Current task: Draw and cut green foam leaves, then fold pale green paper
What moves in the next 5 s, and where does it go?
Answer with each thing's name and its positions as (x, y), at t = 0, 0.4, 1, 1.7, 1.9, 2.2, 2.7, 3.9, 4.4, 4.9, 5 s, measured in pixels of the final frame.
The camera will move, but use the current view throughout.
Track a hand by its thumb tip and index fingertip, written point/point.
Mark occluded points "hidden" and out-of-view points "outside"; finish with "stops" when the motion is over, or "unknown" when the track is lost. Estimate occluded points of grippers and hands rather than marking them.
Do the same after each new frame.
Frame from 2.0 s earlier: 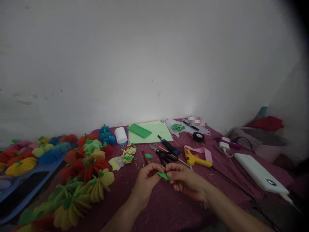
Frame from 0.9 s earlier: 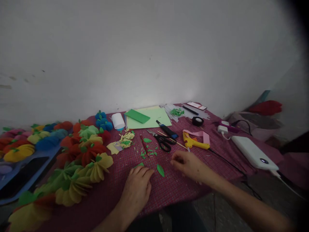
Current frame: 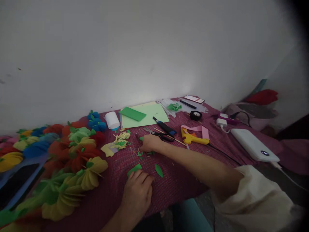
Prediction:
red pencil: (151, 137) (166, 128) (200, 138) (199, 129) (200, 129) (186, 149) (179, 172) (175, 155) stops
yellow glue gun: (193, 139) (193, 138) (193, 138) (197, 131) stops
left hand: (147, 184)/(155, 182) (149, 183)/(155, 182) (149, 182)/(156, 181) (146, 184)/(155, 176) (156, 188)/(161, 172) (161, 195)/(164, 174) (161, 193)/(162, 176) unknown
right hand: (140, 150)/(144, 144) (176, 142)/(175, 146) (203, 143)/(200, 140) (205, 133)/(201, 127) (206, 132)/(205, 133) (181, 155)/(174, 162) (168, 165)/(164, 168) (164, 163)/(162, 164) stops

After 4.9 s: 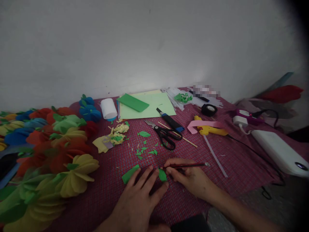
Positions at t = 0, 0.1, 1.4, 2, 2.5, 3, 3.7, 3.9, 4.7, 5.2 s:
left hand: outside/(169, 185) outside/(169, 184) outside/(169, 185) (156, 230)/(170, 194) (154, 205)/(167, 197) (157, 229)/(169, 188) (158, 221)/(170, 188) (159, 218)/(170, 187) (158, 222)/(170, 187) (156, 213)/(170, 188)
right hand: (168, 169)/(164, 167) (169, 169)/(165, 168) (170, 173)/(169, 178) (171, 175)/(171, 180) (173, 180)/(172, 183) (171, 167)/(171, 168) (170, 171)/(170, 175) (169, 172)/(170, 176) (170, 173)/(171, 177) (173, 174)/(174, 177)

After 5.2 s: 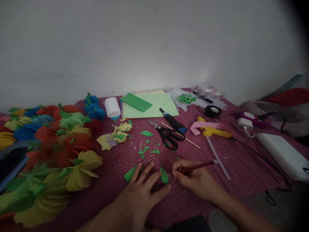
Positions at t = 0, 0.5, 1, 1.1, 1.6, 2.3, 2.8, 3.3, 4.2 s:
left hand: (157, 212)/(172, 187) (157, 209)/(171, 187) (158, 218)/(171, 188) (158, 219)/(171, 188) (157, 222)/(169, 185) (155, 202)/(167, 185) (156, 201)/(168, 185) (155, 199)/(168, 186) (154, 203)/(169, 188)

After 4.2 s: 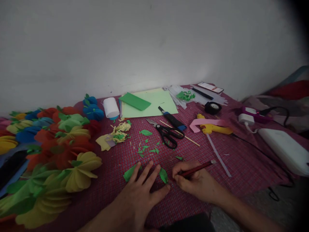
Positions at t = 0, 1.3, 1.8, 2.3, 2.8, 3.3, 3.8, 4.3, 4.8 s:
green foam leaf: (164, 175) (160, 169) (160, 177) (160, 175) (160, 175) (160, 176) (160, 179) (157, 178) (158, 174)
red pencil: (194, 169) (173, 183) (196, 166) (186, 162) (186, 162) (192, 155) (186, 179) (172, 181) (171, 180)
left hand: (154, 202)/(169, 187) (122, 155)/(129, 152) (155, 213)/(165, 191) outside/(168, 188) outside/(168, 188) outside/(168, 190) (118, 155)/(126, 151) (130, 166)/(136, 166) (128, 165)/(132, 165)
right hand: (176, 177)/(175, 180) (162, 181)/(162, 170) (181, 166)/(170, 163) (169, 171)/(169, 172) (169, 171)/(168, 173) (174, 156)/(174, 157) (167, 173)/(165, 164) (163, 183)/(158, 173) (166, 179)/(159, 169)

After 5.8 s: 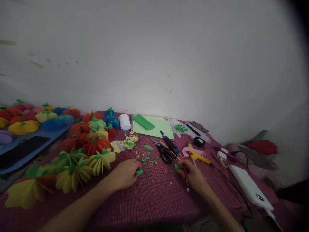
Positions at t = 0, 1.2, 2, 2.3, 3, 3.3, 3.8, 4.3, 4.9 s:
green foam leaf: (177, 167) (176, 169) (153, 180) (153, 180) (158, 183) (160, 184) (162, 184) stops
red pencil: (186, 177) (193, 177) (172, 192) (176, 184) (175, 192) (171, 205) (188, 168) (185, 176) (183, 177)
small green foam rectangle: (139, 172) (138, 172) hidden hidden hidden (138, 175) (133, 175) stops
left hand: (136, 172)/(138, 172) (145, 168)/(147, 168) (153, 177)/(151, 180) (154, 178)/(152, 182) (147, 163)/(147, 169) (147, 170)/(150, 172) (156, 192)/(165, 183) (161, 225)/(168, 189) (160, 227)/(168, 188)
right hand: (178, 170)/(179, 167) (178, 172)/(179, 171) (157, 180)/(162, 174) (159, 178)/(161, 173) (170, 180)/(167, 178) (167, 194)/(161, 194) (176, 169)/(170, 172) (171, 176)/(170, 179) (169, 178)/(167, 179)

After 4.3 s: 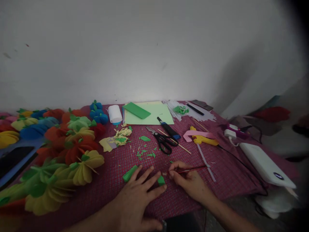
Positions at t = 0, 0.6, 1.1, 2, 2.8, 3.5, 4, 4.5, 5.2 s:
red pencil: (188, 169) (186, 171) (185, 172) (185, 171) (186, 171) (188, 163) (189, 172) stops
right hand: (171, 172)/(170, 175) (169, 174)/(167, 176) (168, 175)/(166, 176) (169, 175)/(168, 179) (171, 178)/(171, 181) (173, 167)/(173, 171) (170, 176)/(170, 179) (170, 176)/(170, 179) (171, 173)/(171, 176)

